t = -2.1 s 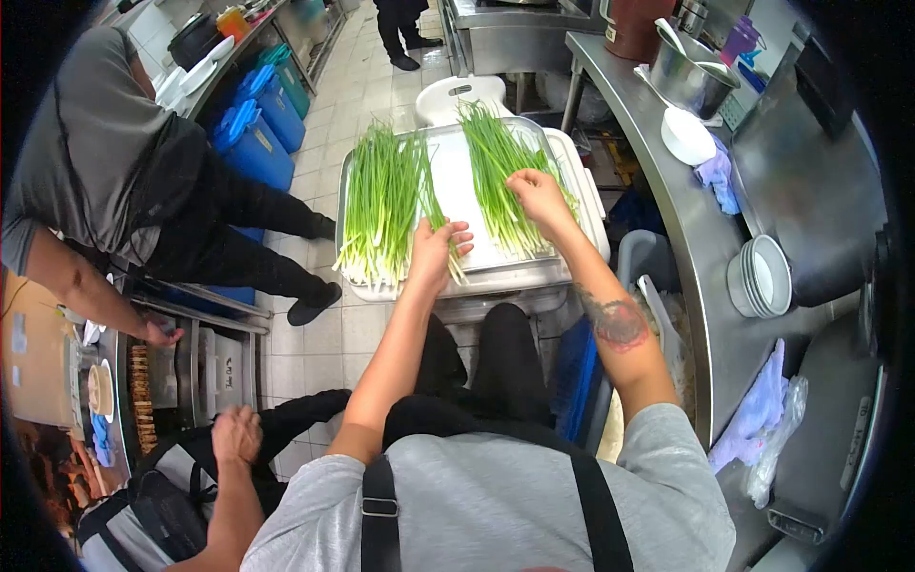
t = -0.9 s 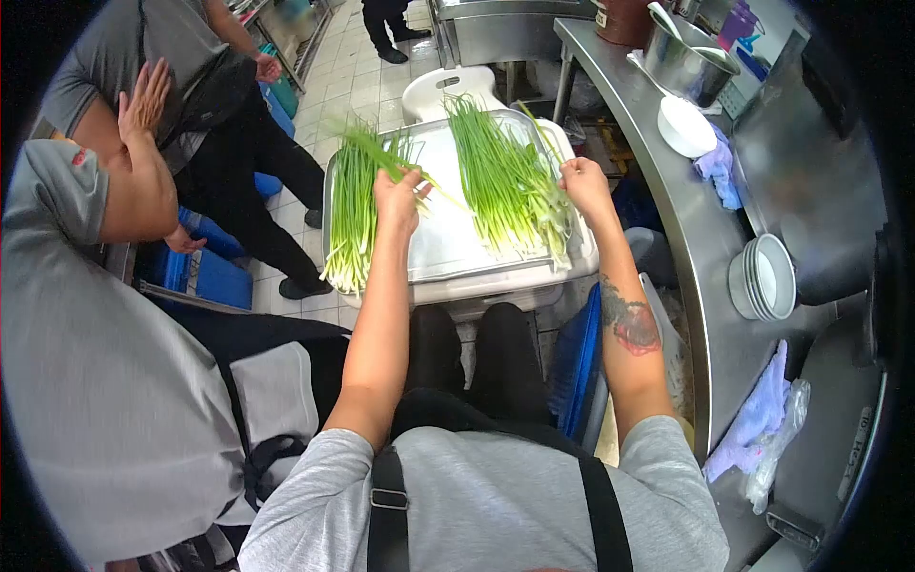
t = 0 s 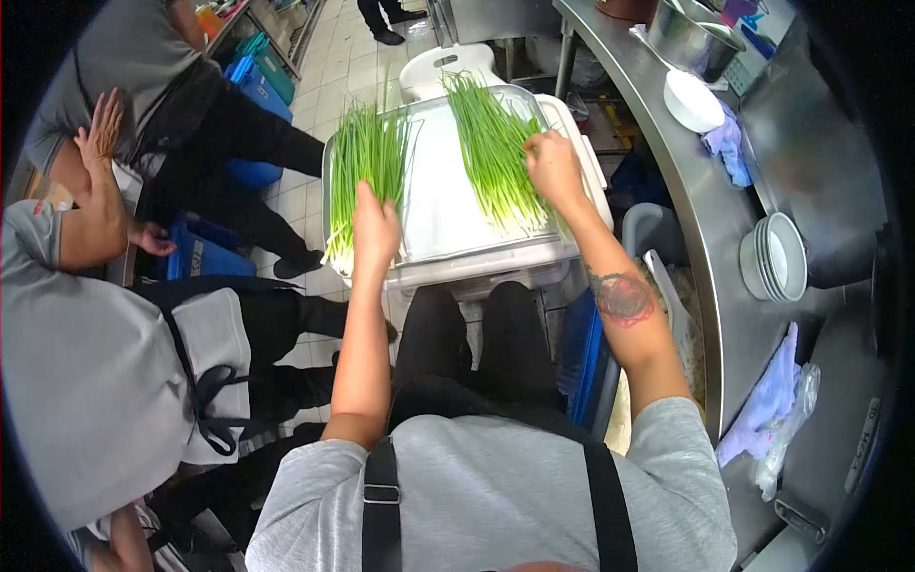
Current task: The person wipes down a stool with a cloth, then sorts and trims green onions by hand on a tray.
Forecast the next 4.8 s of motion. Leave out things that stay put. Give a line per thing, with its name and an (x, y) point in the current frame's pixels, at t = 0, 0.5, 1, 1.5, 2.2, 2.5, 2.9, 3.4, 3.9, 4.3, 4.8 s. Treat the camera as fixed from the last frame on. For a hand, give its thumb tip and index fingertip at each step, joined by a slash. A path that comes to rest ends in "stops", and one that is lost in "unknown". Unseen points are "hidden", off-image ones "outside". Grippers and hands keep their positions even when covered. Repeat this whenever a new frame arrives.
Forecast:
green onion stalk: hidden hidden (403, 133) (446, 167) (399, 206) (397, 188) (385, 155) (329, 44) (417, 36) (436, 27) (413, 51)
left hand: (388, 202)/(378, 187) (374, 207)/(370, 194) (423, 164)/(436, 156) (452, 182)/(453, 179) (398, 188)/(397, 197) (388, 175)/(388, 181) (395, 156)/(397, 161) (337, 55)/(351, 53) (422, 50)/(433, 53) (437, 34)/(450, 37) (431, 56)/(436, 69)
right hand: (534, 157)/(531, 151) (490, 200)/(497, 195) (458, 201)/(456, 205) (459, 187)/(463, 189) (457, 190)/(458, 198) (463, 201)/(467, 208) (438, 210)/(439, 212) (409, 113)/(404, 131) (499, 99)/(489, 114) (531, 154)/(524, 164) (486, 200)/(488, 203)

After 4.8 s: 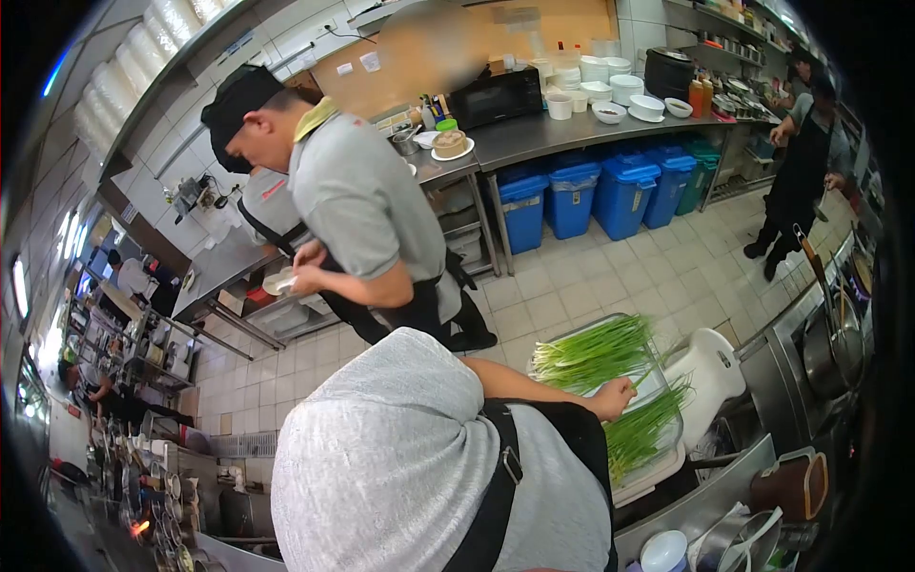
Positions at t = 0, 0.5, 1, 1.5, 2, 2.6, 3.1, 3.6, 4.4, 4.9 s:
green onion stalk: (639, 380) (621, 361) (600, 342) (574, 328) (566, 321) hidden hidden hidden hidden hidden
small bunch of green onions: hidden hidden hidden hidden hidden hidden (622, 394) (610, 402) stops
left hand: (636, 392)/(629, 396) (622, 370)/(613, 373) (600, 350)/(594, 354) (576, 335)/(572, 340) (567, 330)/(561, 335) (583, 345)/(576, 350) (596, 375)/(592, 377) (599, 407)/(602, 407) (591, 409)/(600, 409) (583, 413)/(600, 413)
right hand: (592, 433)/(592, 435) (590, 424)/(596, 425) (593, 421)/(600, 420) (595, 414)/(604, 409) (597, 418)/(609, 415) (602, 415)/(606, 425) (606, 403)/(600, 408) (593, 418)/(592, 420) stops

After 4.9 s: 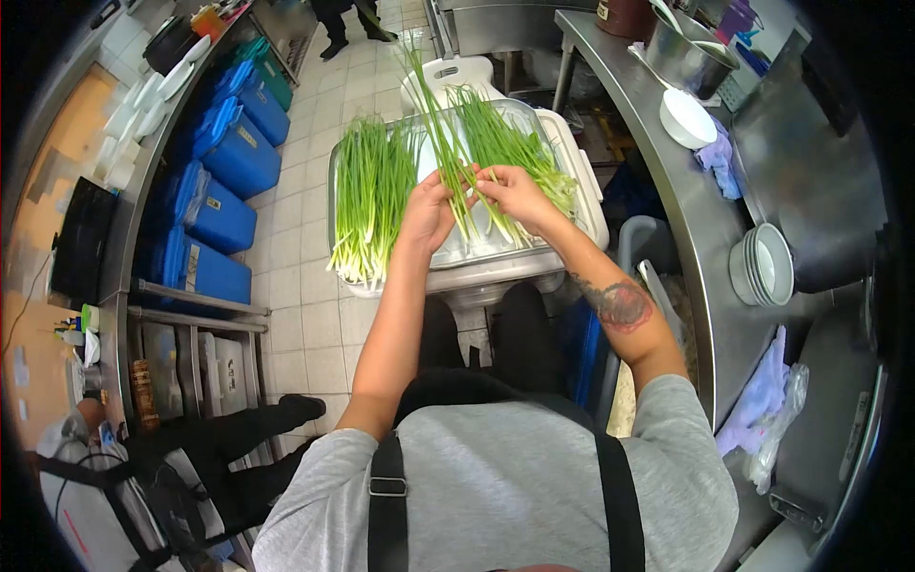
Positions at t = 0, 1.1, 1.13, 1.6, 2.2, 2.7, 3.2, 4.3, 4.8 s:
small bunch of green onions: (446, 154) (425, 159) (416, 160) (384, 193) hidden hidden hidden hidden hidden
green onion stalk: hidden (458, 154) (458, 154) (459, 170) (416, 160) (411, 153) (435, 151) hidden hidden
small bunch of green onions: hidden hidden hidden hidden hidden hidden hidden (487, 171) (456, 160)
left hand: (456, 190)/(464, 164) (443, 187)/(439, 173) (435, 186)/(429, 174) (381, 206)/(377, 193) (432, 170)/(437, 162) (437, 164)/(439, 154) (445, 170)/(446, 160) (455, 196)/(459, 195) (458, 173)/(459, 161)
right hand: (476, 186)/(473, 188) (470, 209)/(475, 204) (476, 201)/(481, 197) (477, 217)/(486, 211) (465, 209)/(471, 210) (466, 189)/(466, 193) (465, 190)/(461, 193) (496, 200)/(501, 197) (484, 206)/(476, 195)

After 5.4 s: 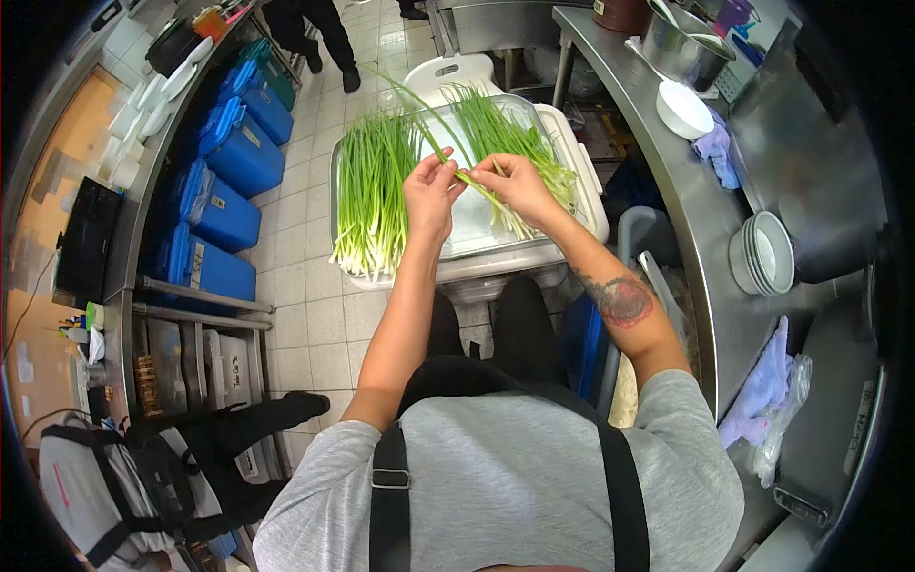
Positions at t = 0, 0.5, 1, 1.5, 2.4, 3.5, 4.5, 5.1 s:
small bunch of green onions: (446, 159) (404, 166) (436, 156) (391, 143) hidden hidden hidden hidden
small bunch of green onions: hidden hidden hidden hidden (450, 157) (430, 151) (479, 196) (485, 198)
left hand: (452, 163)/(449, 152) (395, 158)/(393, 153) (439, 154)/(435, 146) (405, 163)/(393, 146) (451, 167)/(459, 163) (444, 162)/(440, 152) (486, 206)/(482, 198) (489, 211)/(485, 199)
right hand: (474, 175)/(474, 180) (482, 167)/(485, 170) (470, 207)/(475, 212) (517, 155)/(514, 163) (474, 200)/(480, 202) (475, 181)/(472, 190) (535, 137)/(541, 138) (536, 155)/(542, 149)

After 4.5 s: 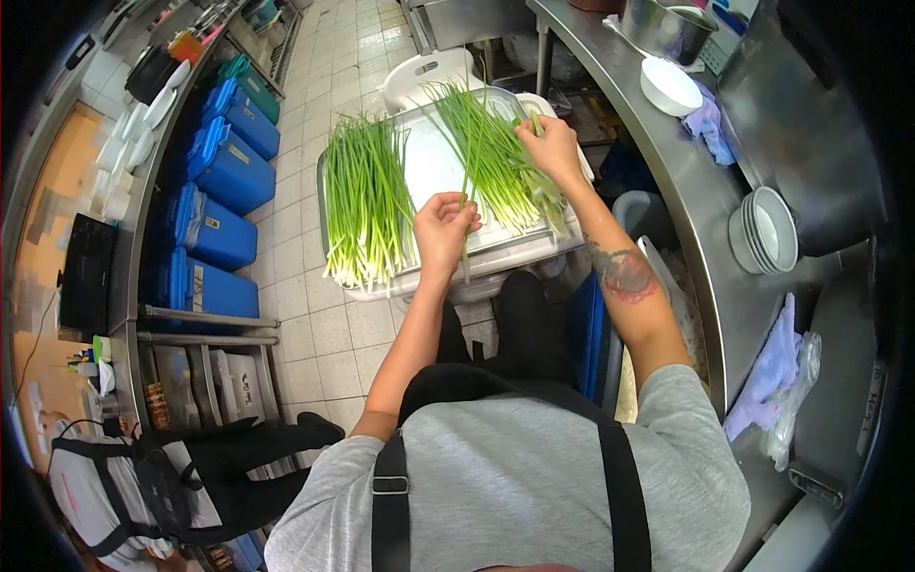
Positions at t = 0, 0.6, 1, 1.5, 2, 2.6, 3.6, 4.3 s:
small bunch of green onions: (465, 197) (471, 199) (466, 206) (370, 197) hidden hidden hidden hidden
small bunch of green onions: hidden hidden hidden hidden (472, 166) (426, 171) (405, 174) (357, 202)
left hand: (472, 207)/(468, 199) (476, 212)/(471, 200) (474, 212)/(471, 200) (376, 220)/(369, 199) (436, 212)/(424, 198) (439, 173)/(440, 163) (414, 177)/(416, 159) (380, 220)/(357, 203)
right hand: (516, 130)/(523, 130) (521, 148)/(526, 142) (534, 145)/(532, 141) (487, 189)/(489, 187) (481, 184)/(489, 183) (460, 183)/(462, 185) (453, 201)/(451, 208) (478, 191)/(481, 189)

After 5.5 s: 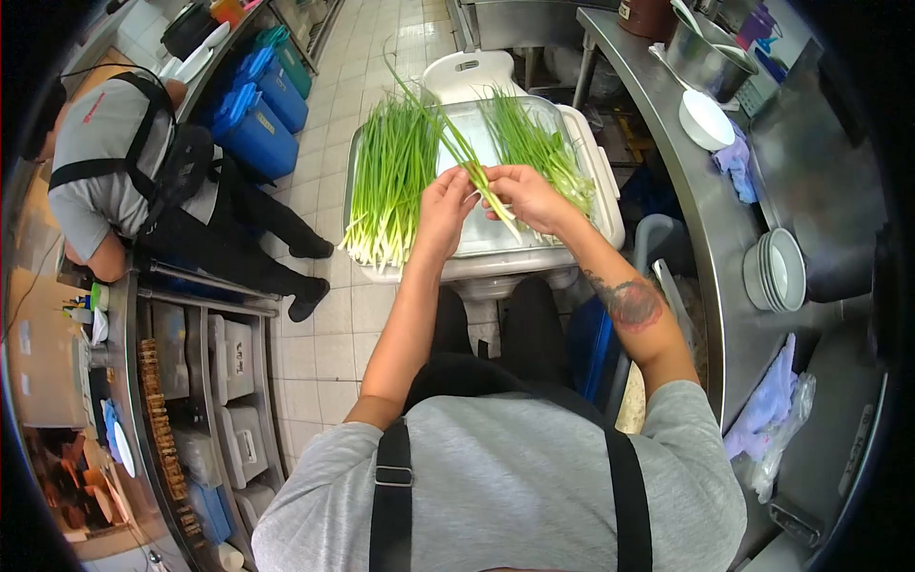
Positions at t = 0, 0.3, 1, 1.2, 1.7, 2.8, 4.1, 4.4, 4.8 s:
small bunch of green onions: (466, 160) (460, 165) (446, 173) (442, 174) (397, 172) (424, 186) (388, 179) (405, 176) (431, 169)
left hand: (464, 175)/(473, 169) (461, 176)/(466, 166) (453, 181)/(447, 170) (458, 179)/(449, 169) (410, 168)/(401, 163) (443, 184)/(433, 177) (404, 170)/(405, 164) (417, 171)/(419, 166) (438, 171)/(438, 161)
right hand: (490, 183)/(478, 182) (485, 196)/(474, 193) (472, 203)/(479, 200) (475, 196)/(482, 197) (505, 159)/(498, 163) (467, 218)/(466, 218) (483, 191)/(483, 195) (477, 201)/(477, 212) (472, 209)/(470, 219)

